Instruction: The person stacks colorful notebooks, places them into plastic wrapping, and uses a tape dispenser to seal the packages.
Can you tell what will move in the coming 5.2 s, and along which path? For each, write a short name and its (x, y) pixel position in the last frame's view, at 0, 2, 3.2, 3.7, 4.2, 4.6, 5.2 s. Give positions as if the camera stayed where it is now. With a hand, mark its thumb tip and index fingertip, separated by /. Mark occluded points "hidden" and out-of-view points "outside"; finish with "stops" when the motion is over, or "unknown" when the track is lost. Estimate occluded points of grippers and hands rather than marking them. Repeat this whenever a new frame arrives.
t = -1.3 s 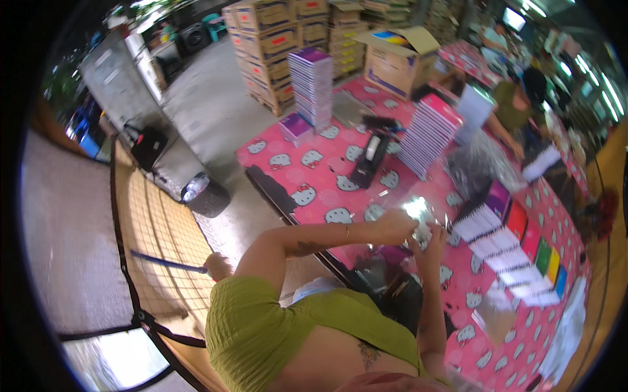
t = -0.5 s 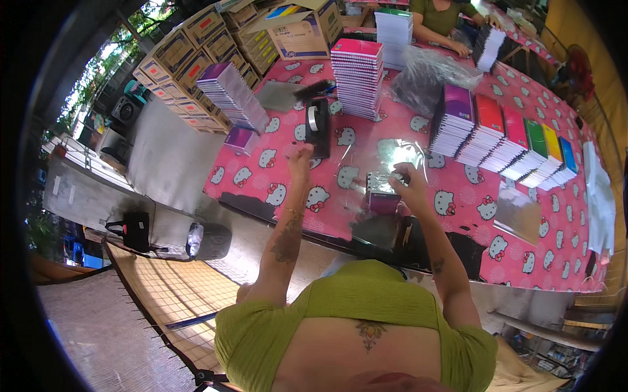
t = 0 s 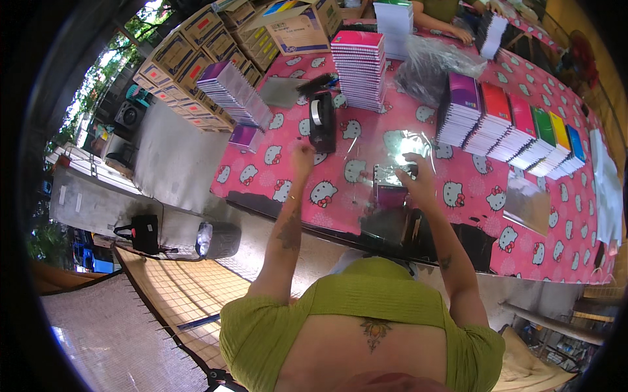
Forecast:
wrapped notebook pack with purple cover: (391, 185) (240, 130) stops
blue spiral notebooks: hidden hidden (562, 196) (490, 243) stops
green spiral notebook: (543, 125) (543, 125) (543, 125) (541, 125) (496, 215) (487, 212) (487, 225)
pink spiral notebook: (522, 116) (522, 116) (522, 116) (522, 116) (494, 207) (483, 187) (461, 215)
left hand: (310, 149)/(310, 149) (246, 140)/(242, 146) (561, 194)/(567, 172) (512, 181)/(510, 150) (487, 229)/(500, 218) (478, 213)/(483, 201) (465, 207)/(461, 187)
right hand: (398, 173)/(405, 157) (420, 215)/(429, 197) (571, 199)/(571, 180) (538, 149)/(541, 133) (501, 219)/(508, 204) (488, 211)/(496, 189) (490, 223)/(496, 202)

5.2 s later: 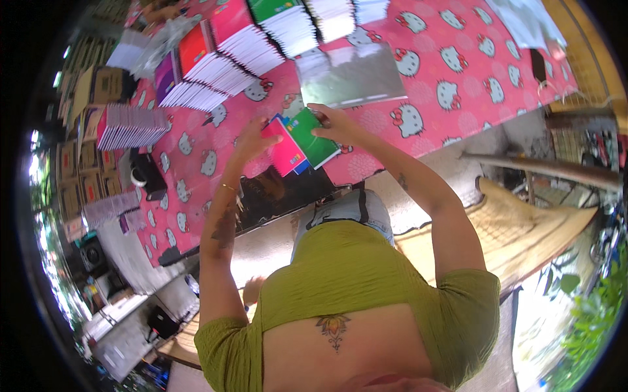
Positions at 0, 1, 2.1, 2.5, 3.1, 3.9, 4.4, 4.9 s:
stack of clear plastic sleeves: (350, 75) (350, 75) (350, 75) (350, 75) (368, 75) (442, 78) (449, 72) (450, 73)
green spiral notebook: (314, 136) (316, 130) (311, 136) (307, 139) (353, 121) stops
pink spiral notebook: (284, 147) (295, 140) (295, 135) (290, 144) (286, 146) (282, 145) (285, 144) (331, 138)
left hand: (279, 138)/(266, 122) (291, 134)/(272, 120) (289, 130)/(271, 120) (282, 136)/(266, 127) (267, 131)/(258, 129) (250, 132)/(249, 134) (266, 128)/(262, 133) (299, 135)/(292, 142)
right hand: (313, 134)/(309, 105) (346, 123)/(358, 112) (337, 126)/(351, 111) (326, 140)/(338, 121) (377, 103)/(369, 94) (435, 106)/(433, 96) (447, 91)/(443, 81) (404, 134)/(393, 120)

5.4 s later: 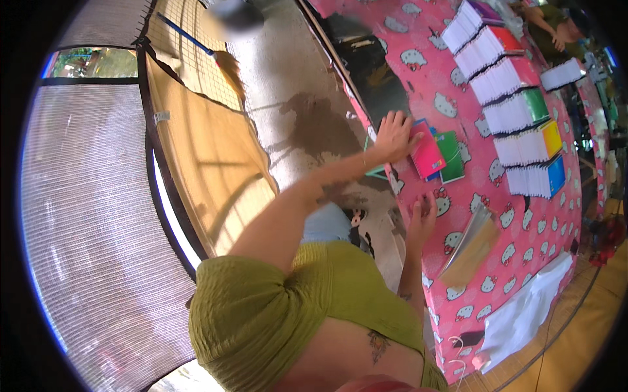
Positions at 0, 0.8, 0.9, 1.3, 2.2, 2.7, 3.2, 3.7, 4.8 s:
green spiral notebook: (450, 156) (450, 156) (450, 156) (455, 160) (436, 138) (438, 107) (437, 70) (449, 73) (449, 73)
pink spiral notebook: (426, 150) (435, 127) (447, 131) (437, 149) (428, 156) (452, 127) (457, 114) (508, 67) (508, 67)
yellow spiral notebook: (552, 138) (552, 138) (552, 138) (552, 138) (552, 138) (552, 138) (552, 138) (552, 138) (435, 122)
red spiral notebook: (506, 39) (506, 39) (506, 39) (506, 39) (506, 39) (506, 39) (506, 39) (506, 39) (474, 62)
left hand: (420, 134)/(412, 120) (420, 123)/(425, 114) (431, 130)/(441, 120) (435, 151)/(452, 146) (428, 137)/(432, 133) (426, 115)/(425, 102) (411, 82)/(412, 74) (473, 66)/(485, 46) (419, 94)/(438, 91)
right hand: (419, 203)/(430, 193) (417, 205)/(421, 200) (417, 202)/(421, 198) (398, 172)/(404, 170) (410, 174)/(424, 182) (433, 148)/(446, 146) (426, 136)/(441, 134) (485, 104)/(503, 103) (416, 136)/(423, 131)

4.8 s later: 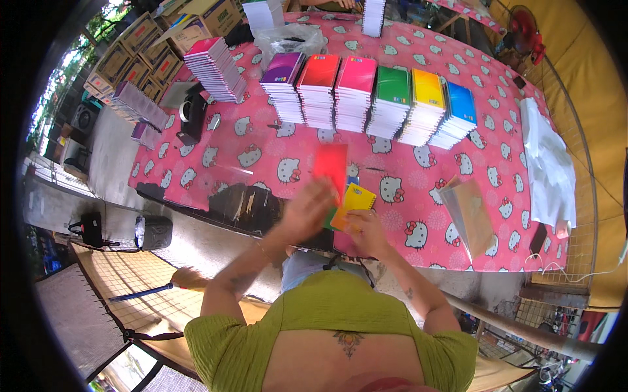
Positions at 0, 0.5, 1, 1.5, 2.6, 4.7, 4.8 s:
blue spiral notebooks: (352, 181) (352, 181) (352, 181) (352, 181) (352, 181) (262, 201) (273, 199)
yellow spiral notebook: (354, 207) (367, 209) (367, 209) (367, 209) (367, 209) hidden hidden
red spiral notebook: (330, 171) (322, 211) (322, 211) (322, 211) (322, 211) hidden hidden
pink spiral notebook: (356, 74) (361, 74) (332, 201) (343, 205) (343, 205) hidden hidden
green spiral notebook: (392, 85) (396, 84) (353, 215) (358, 217) (358, 217) hidden hidden
purple spiral notebook: (282, 69) (282, 69) (282, 69) (285, 68) (326, 102) (273, 176) (288, 174)
left hand: (324, 205)/(332, 191) (358, 90)/(363, 73) (364, 163)/(342, 159) (284, 83)/(272, 62) (313, 142)/(319, 119) (266, 202)/(266, 173) (274, 205)/(278, 174)
right hand: (354, 221)/(354, 212) (392, 107)/(392, 90) (368, 204)/(360, 196) (336, 126)/(336, 105) (381, 208)/(380, 200) (257, 212)/(296, 180) (269, 210)/(305, 185)

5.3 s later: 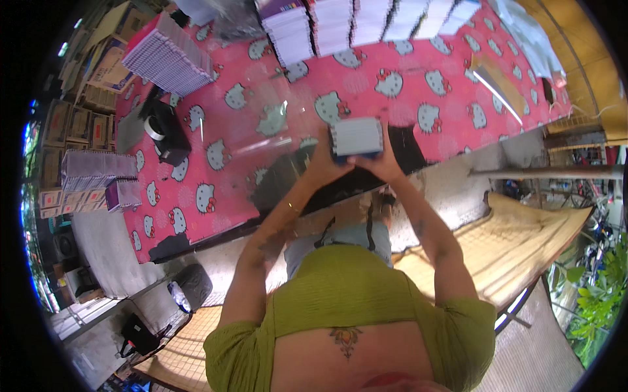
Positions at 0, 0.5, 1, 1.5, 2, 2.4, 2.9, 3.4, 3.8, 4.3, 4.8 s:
blue spiral notebooks: (356, 155) (372, 148) (232, 142) (264, 139) (257, 139) stops
clear plastic wrapping sheet: (257, 122) (257, 122) (257, 122) (257, 122) (260, 149) (254, 144) (248, 130) (262, 118) (258, 122) (257, 124) (254, 135)
left hand: (359, 160)/(339, 123) (371, 159)/(358, 113) (219, 133)/(221, 140) (256, 128)/(243, 143) (256, 196)/(248, 190) (239, 180)/(237, 170) (222, 139)/(223, 134) (259, 97)/(257, 91) (248, 95)/(248, 89) (254, 138)/(256, 125) (263, 151)/(263, 137)
right hand: (349, 160)/(366, 120) (355, 153)/(362, 121) (297, 157)/(291, 116) (302, 132)/(299, 107) (314, 182)/(308, 170) (306, 147)/(305, 140) (265, 178)/(255, 151) (271, 173)/(257, 150) (269, 174)/(256, 152) (267, 175)/(255, 152) (280, 164)/(267, 144)

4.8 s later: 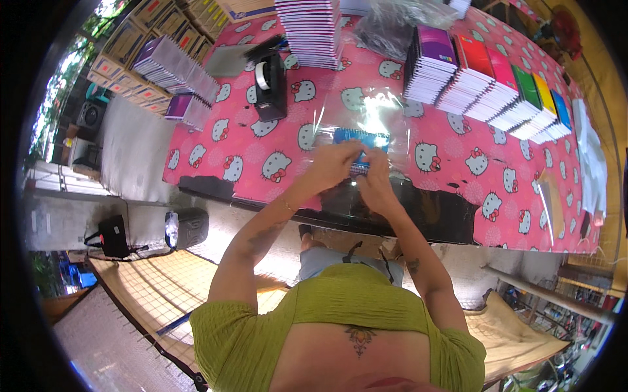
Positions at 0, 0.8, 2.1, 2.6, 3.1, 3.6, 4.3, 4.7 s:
blue spiral notebooks: (360, 147) (361, 146) (365, 147) (359, 149) (368, 137) hidden hidden hidden
left hand: (353, 159)/(360, 147) (311, 130)/(306, 120) (358, 149)/(339, 156) (358, 171)/(356, 159) (346, 162)/(346, 130) (264, 97)/(265, 98) (344, 140)/(351, 129) (368, 138)/(374, 133)
right hand: (361, 178)/(362, 155) (368, 170)/(366, 155) (363, 171)/(365, 154) (366, 134)/(368, 121) (394, 164)/(395, 133) (366, 159)/(370, 144) (346, 161)/(350, 135) (379, 179)/(379, 152)

